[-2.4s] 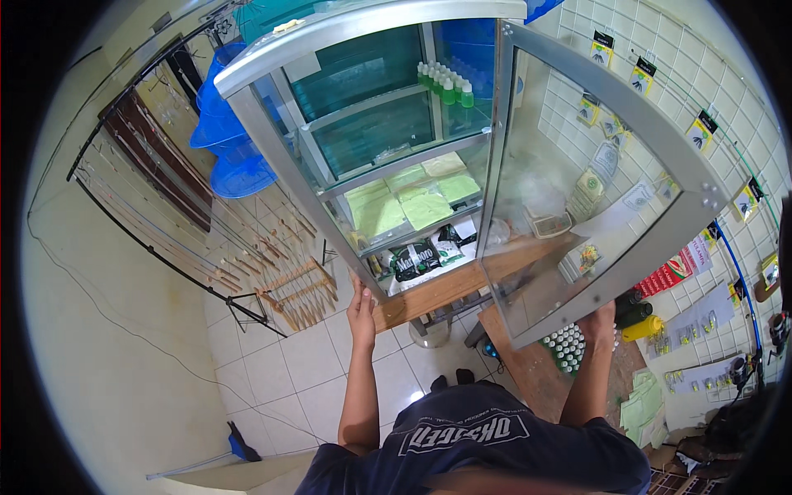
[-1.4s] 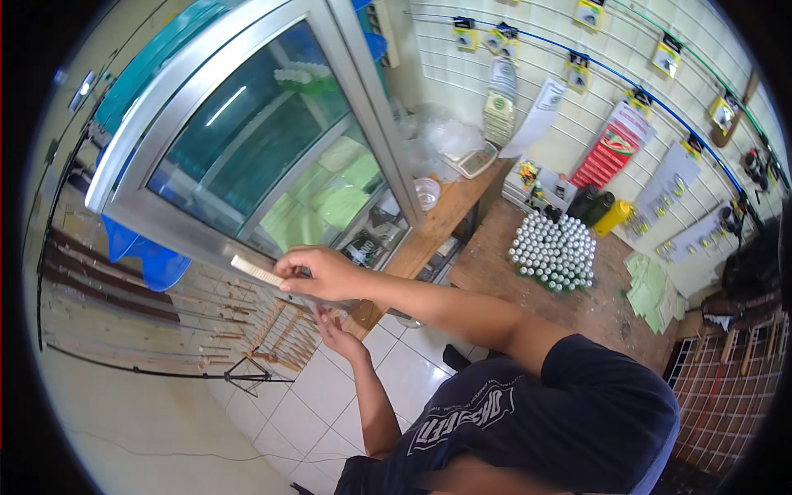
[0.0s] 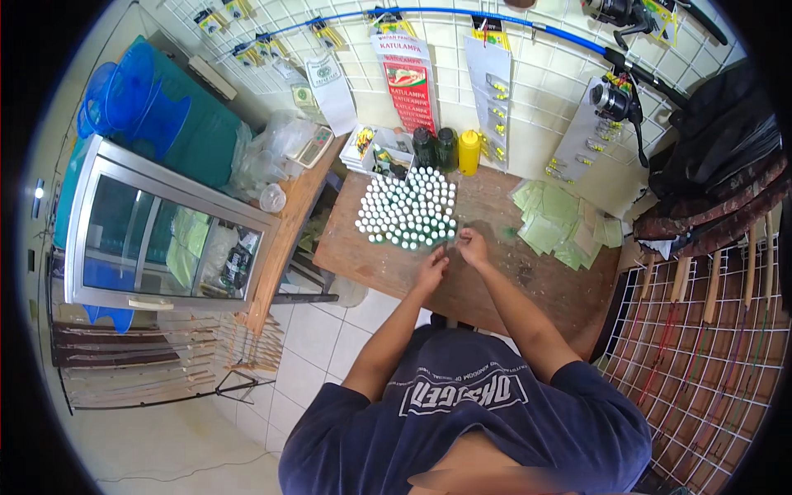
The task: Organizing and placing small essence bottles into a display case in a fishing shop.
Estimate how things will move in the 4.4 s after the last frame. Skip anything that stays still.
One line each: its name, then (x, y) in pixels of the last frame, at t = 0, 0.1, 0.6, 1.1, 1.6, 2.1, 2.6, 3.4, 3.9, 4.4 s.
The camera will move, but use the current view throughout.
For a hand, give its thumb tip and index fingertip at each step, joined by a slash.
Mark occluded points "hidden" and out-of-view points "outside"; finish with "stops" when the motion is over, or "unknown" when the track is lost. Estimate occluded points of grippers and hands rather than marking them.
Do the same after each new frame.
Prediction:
aluminum-framed glass cabinet door: (167, 241) (167, 241) (167, 241) (167, 241) (167, 241) (167, 241) (167, 241) (167, 241) (156, 246) (227, 145)
small green bottle with white cap: hidden hidden (449, 237) (447, 240) (451, 252) (352, 281) (298, 325) (153, 323) (152, 319) (152, 316)
left hand: (444, 260)/(441, 253) (447, 259)/(442, 248) (449, 260)/(445, 243) (448, 261)/(443, 242) (450, 271)/(447, 252) (361, 287)/(359, 280) (309, 326)/(306, 321) (171, 317)/(168, 313) stops
right hand: (456, 242)/(459, 235) (453, 243)/(456, 235) (449, 244)/(454, 236) (448, 243)/(453, 236) (450, 253)/(455, 247) (361, 284)/(362, 277) (312, 322)/(308, 315) (175, 297)/(173, 286) (182, 309)/(183, 301) (292, 187)/(295, 189)

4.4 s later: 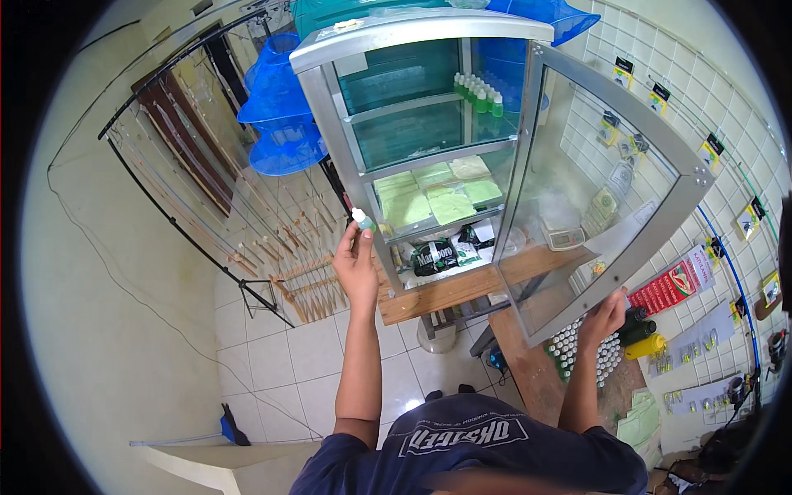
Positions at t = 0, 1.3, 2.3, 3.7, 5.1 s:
aluminum-framed glass cabinet door: (592, 198) (602, 189) (602, 189) (519, 199) (427, 142)
small green bottle with white cap: (363, 220) (477, 82) (477, 106) (485, 109) hidden
left hand: (367, 232)/(359, 223) (471, 89)/(469, 84) (474, 108)/(473, 102) unknown
right hand: (613, 294)/(601, 290) (478, 91)/(483, 88) (487, 121)/(486, 105) (497, 314)/(513, 307) (408, 254)/(416, 244)

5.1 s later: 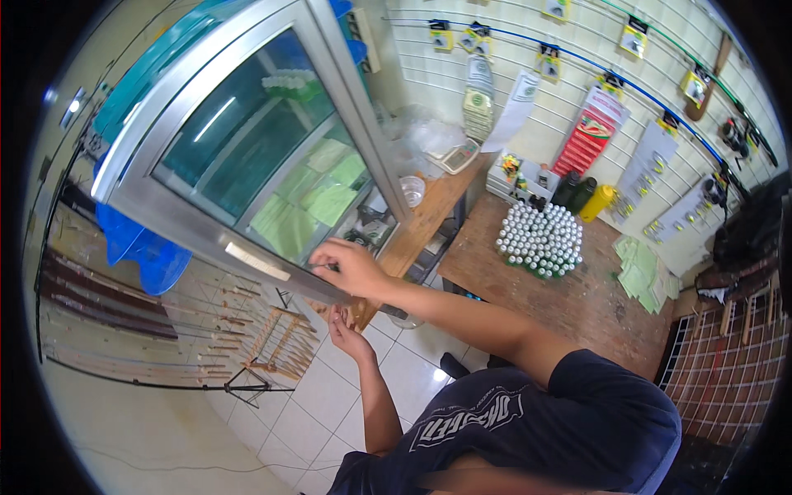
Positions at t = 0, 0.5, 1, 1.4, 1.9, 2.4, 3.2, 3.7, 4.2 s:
aluminum-framed glass cabinet door: (270, 161) (292, 181) (292, 181) (292, 181) (292, 181) (292, 181) (292, 181) (292, 181) (300, 169)
small green bottle with white cap: hidden hidden hidden hidden (553, 277) (560, 293) (486, 306) (388, 323) (301, 296)
left hand: (335, 315)/(334, 305) (439, 273)/(442, 271) (539, 289)/(537, 285) (549, 290)/(543, 279) (546, 293)/(537, 282) (551, 307)/(546, 295) (485, 315)/(480, 306) (395, 330)/(388, 322) (315, 302)/(306, 293)
right hand: (319, 274)/(321, 260) (555, 252)/(556, 247) (566, 282)/(567, 278) (551, 282)/(555, 274) (550, 282)/(552, 278) (556, 295)/(557, 291) (490, 310)/(485, 302) (398, 325)/(390, 318) (280, 267)/(277, 247)

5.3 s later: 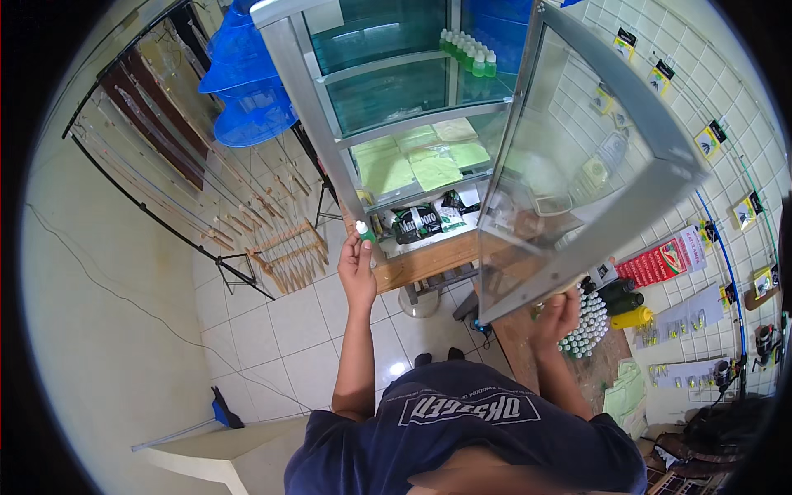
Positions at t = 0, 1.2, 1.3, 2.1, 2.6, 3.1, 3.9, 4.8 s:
aluminum-framed glass cabinet door: (575, 167) (618, 164) (618, 164) (618, 164) (618, 164) (618, 164) (542, 167) (420, 109)
small green bottle with white cap: (365, 233) (470, 143) (475, 78) (481, 69) (485, 62) (485, 62) (485, 62) hidden
left hand: (369, 243)/(364, 231) (463, 161)/(454, 148) (471, 92)/(462, 81) (484, 73)/(484, 70) (475, 119)/(464, 109) (404, 243)/(380, 224) (368, 235)/(356, 225) (341, 234)/(349, 221)
right hand: (558, 294)/(553, 282) (474, 168)/(476, 152) (476, 105)/(483, 91) (482, 69)/(497, 71) (502, 144)/(522, 111) (640, 304)/(653, 293) (527, 280)/(522, 271) (347, 170)/(355, 168)

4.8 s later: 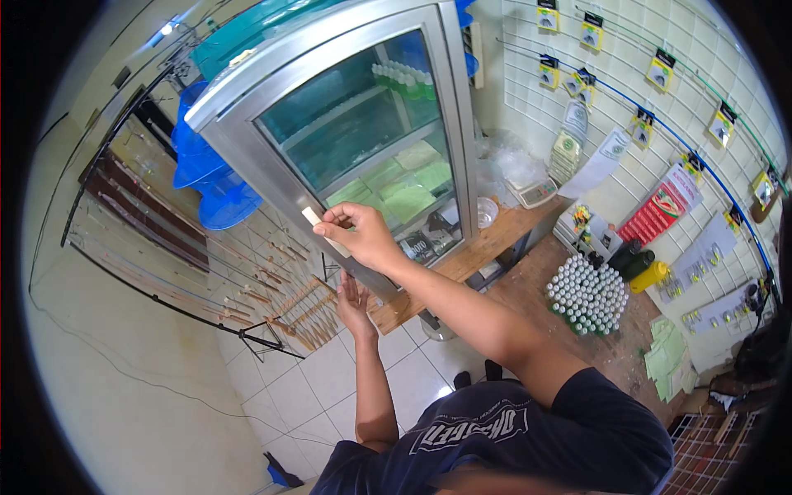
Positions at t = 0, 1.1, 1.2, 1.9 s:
aluminum-framed glass cabinet door: (365, 155) (432, 174) stops
left hand: (338, 288)/(343, 273) (549, 320)/(548, 320) (554, 325)/(552, 323) (560, 338)/(556, 327)
right hand: (319, 231)/(327, 226) (619, 320)/(619, 315) (614, 325)/(614, 321) (564, 337)/(568, 331)

